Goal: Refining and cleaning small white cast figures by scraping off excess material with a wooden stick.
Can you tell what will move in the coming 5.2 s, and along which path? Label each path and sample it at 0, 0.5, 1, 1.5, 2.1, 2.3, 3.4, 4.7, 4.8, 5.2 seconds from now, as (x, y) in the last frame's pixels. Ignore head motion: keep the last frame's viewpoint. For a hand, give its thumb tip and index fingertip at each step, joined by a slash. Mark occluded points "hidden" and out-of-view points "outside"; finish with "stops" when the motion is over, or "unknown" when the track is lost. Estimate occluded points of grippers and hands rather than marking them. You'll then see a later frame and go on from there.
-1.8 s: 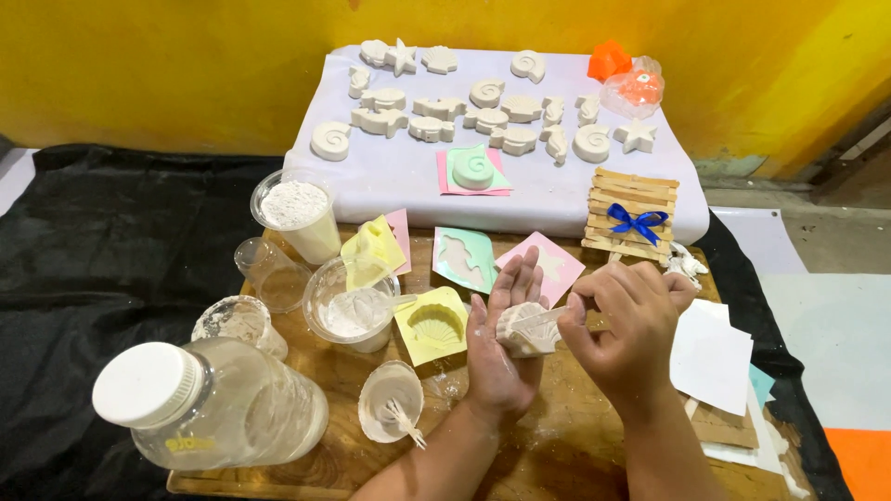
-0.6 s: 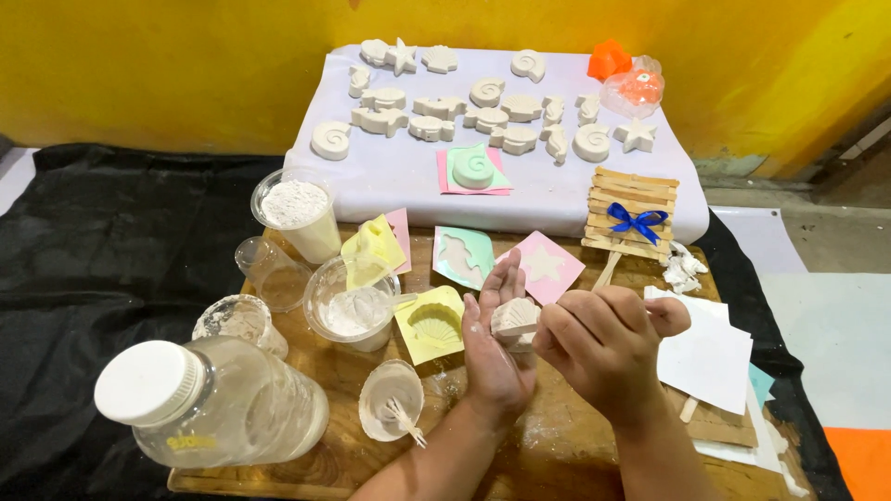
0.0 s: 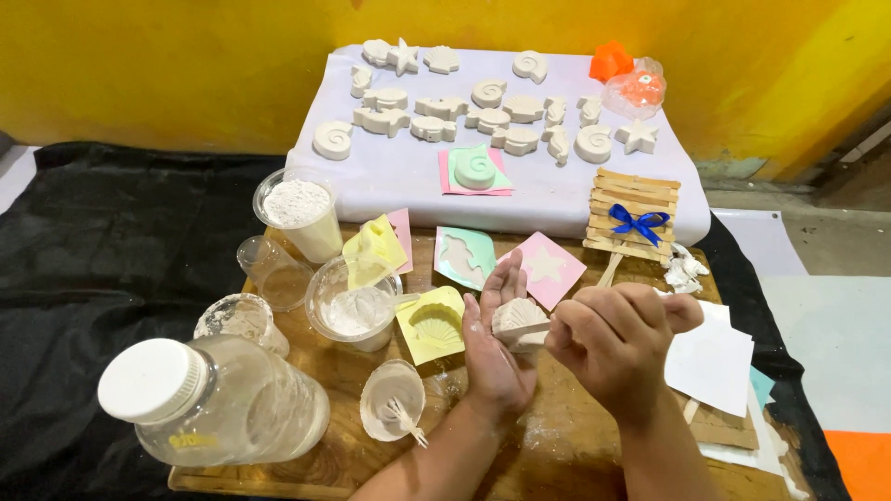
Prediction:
white scallop shell cast: (519, 323) (522, 323) (518, 323) (512, 320) (519, 323) (514, 321) (519, 323) (536, 335) (540, 340) (533, 335)
flat wooden scraping stick: (532, 328) (536, 323) (527, 328) (518, 330) (534, 325) (520, 331) (531, 328) (560, 303) (563, 307) (602, 289)
left hand: (464, 295)/(505, 258) (467, 297)/(509, 260) (469, 295)/(507, 261) (460, 296)/(502, 259) (464, 297)/(504, 262) (464, 298)/(507, 262) (460, 298)/(505, 261) (462, 294)/(534, 252) (466, 296)/(546, 253) (456, 294)/(536, 247)
right hand: (578, 304)/(572, 333) (577, 300)/(574, 325) (576, 306)/(567, 332) (553, 308)/(543, 315) (578, 302)/(570, 329) (555, 306)/(545, 319) (575, 303)/(568, 329) (593, 289)/(588, 304) (597, 284)/(592, 301) (601, 317)/(619, 303)

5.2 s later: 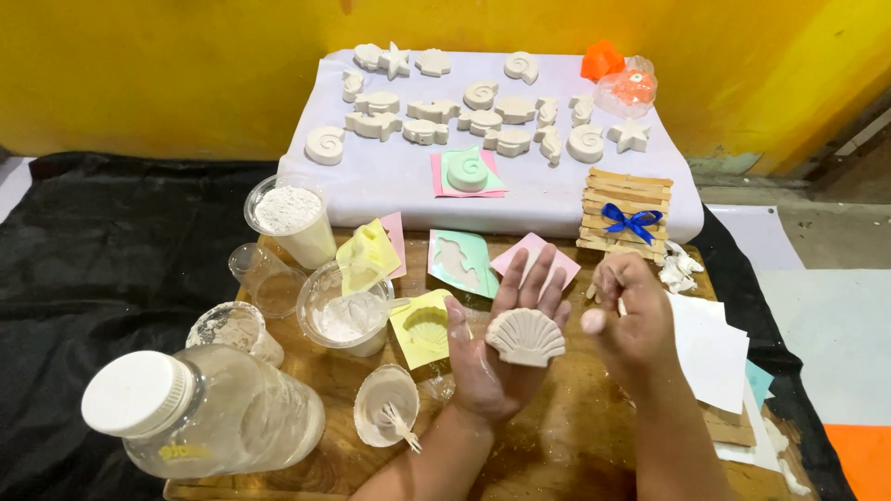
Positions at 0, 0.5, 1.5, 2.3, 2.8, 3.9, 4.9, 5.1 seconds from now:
white scallop shell cast: (525, 337) (507, 321) (543, 282) (557, 303) (559, 303) (586, 333) (591, 341) (591, 341)
flat wooden scraping stick: (593, 289) (557, 304) (574, 286) (592, 285) (609, 276) (628, 310) (636, 321) (627, 319)
left hand: (447, 297)/(527, 249) (430, 296)/(495, 247) (537, 301)/(530, 270) (558, 314)/(549, 284) (569, 320)/(560, 292) (596, 354)/(588, 318) stops
right hand: (591, 317)/(611, 303) (514, 361)/(518, 299) (532, 310)/(568, 279) (616, 274)/(608, 292) (641, 266)/(634, 286) (657, 276)/(661, 304) (662, 282)/(666, 313) (656, 281)/(661, 312)

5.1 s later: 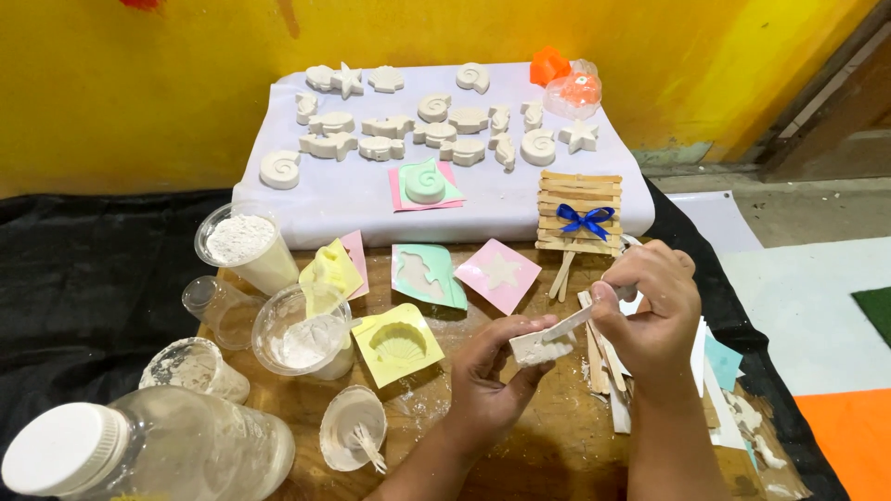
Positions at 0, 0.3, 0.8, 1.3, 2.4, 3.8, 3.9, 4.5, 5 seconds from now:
white scallop shell cast: (542, 345) (544, 347) (543, 343) (543, 343) (543, 343) (536, 334) (534, 328) (540, 320) (514, 316)
flat wooden scraping stick: (575, 320) (575, 327) (586, 314) (583, 319) (584, 322) (647, 286) (643, 252) (609, 251) (581, 251)
left hand: (548, 363)/(541, 329) (549, 365)/(544, 330) (552, 363)/(542, 330) (551, 363)/(542, 329) (548, 360)/(540, 327) (541, 356)/(535, 320) (542, 350)/(526, 302) (542, 343)/(523, 292) (511, 314)/(509, 294)
right hand: (598, 281)/(606, 310) (591, 285)/(605, 315) (613, 274)/(622, 307) (607, 277)/(612, 308) (616, 282)/(625, 314) (662, 296)/(644, 296) (575, 349)/(608, 291) (551, 311)/(593, 293) (526, 299)/(566, 289)

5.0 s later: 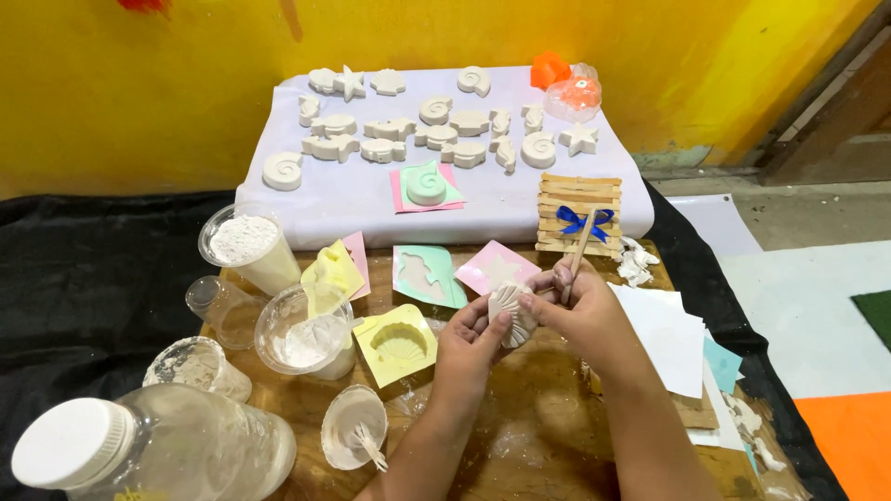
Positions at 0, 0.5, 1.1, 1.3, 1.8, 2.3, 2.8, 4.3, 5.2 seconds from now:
white scallop shell cast: (512, 315) (507, 309) (495, 307) (495, 307) (498, 309) (498, 310) (496, 308) (499, 309) (505, 313)
flat wooden scraping stick: (579, 250) (587, 250) (541, 293) (535, 291) (540, 290) (540, 299) (536, 295) (555, 293) (560, 295)
left hand: (509, 313)/(508, 293) (497, 309)/(509, 291) (480, 303)/(496, 293) (481, 303)/(498, 292) (481, 307)/(503, 295) (481, 307)/(503, 299) (477, 308)/(495, 292) (481, 312)/(502, 292) (491, 314)/(510, 295)
right hand: (524, 298)/(565, 288) (548, 294)/(560, 290) (554, 279)/(560, 301) (547, 278)/(549, 297) (552, 278)/(558, 299) (552, 284)/(560, 302) (548, 283)/(559, 302) (571, 277)/(576, 298) (573, 277)/(582, 299)

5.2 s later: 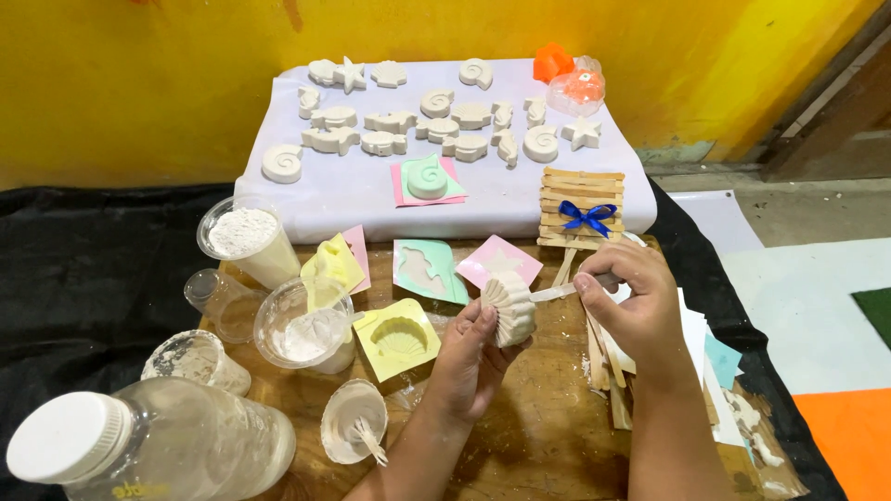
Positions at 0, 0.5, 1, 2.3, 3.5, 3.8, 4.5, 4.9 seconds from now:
white scallop shell cast: (507, 309) (504, 306) (492, 298) (487, 297) (485, 296) (485, 296) (495, 299) (495, 300)
flat wooden scraping stick: (562, 291) (564, 291) (533, 297) (533, 291) (530, 289) (533, 287) (568, 263) (569, 269)
left hand: (492, 310)/(512, 290) (486, 307)/(507, 288) (473, 299)/(491, 281) (469, 300)/(488, 282) (468, 299)/(488, 282) (466, 299)/(487, 281) (478, 301)/(505, 285) (481, 302)/(502, 285)
right hand: (576, 273)/(584, 294) (582, 273)/(589, 296) (547, 282)/(554, 300) (548, 277)/(554, 296) (547, 276)/(552, 297) (548, 273)/(554, 294) (521, 302)/(553, 302) (519, 303)/(549, 305)

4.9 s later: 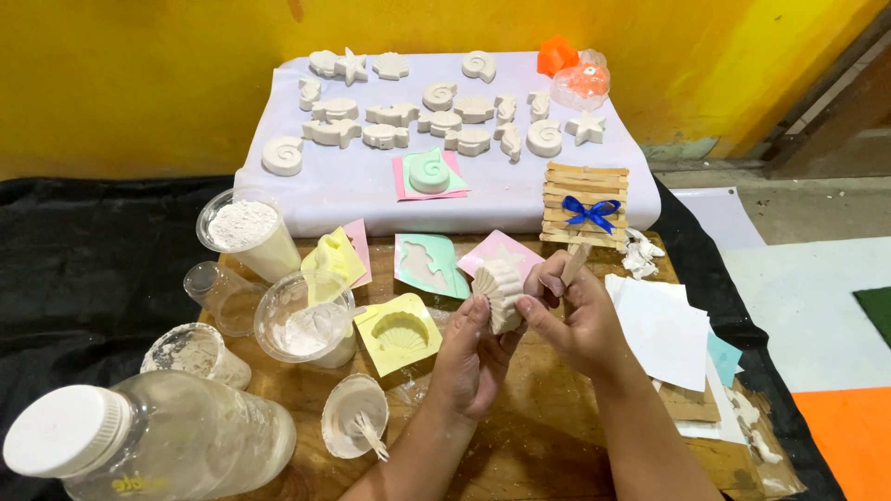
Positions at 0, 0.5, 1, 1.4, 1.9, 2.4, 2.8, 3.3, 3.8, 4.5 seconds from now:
white scallop shell cast: (498, 295) (498, 295) (497, 295) (470, 286) stops
flat wooden scraping stick: (574, 264) (574, 263) (564, 263) (528, 291) (510, 287) (511, 288) (512, 287) (515, 285) stops
left hand: (483, 298)/(505, 280) (480, 297)/(503, 279) (482, 298)/(503, 284) (452, 290)/(475, 279) stops
right hand: (523, 298)/(553, 300) (526, 295)/(556, 300) (516, 297)/(550, 298) (540, 267)/(544, 295) (523, 268)/(521, 295) (524, 266)/(526, 291) (525, 267)/(532, 292) (526, 267)/(537, 291) (530, 267)/(541, 288) (534, 264)/(544, 286)

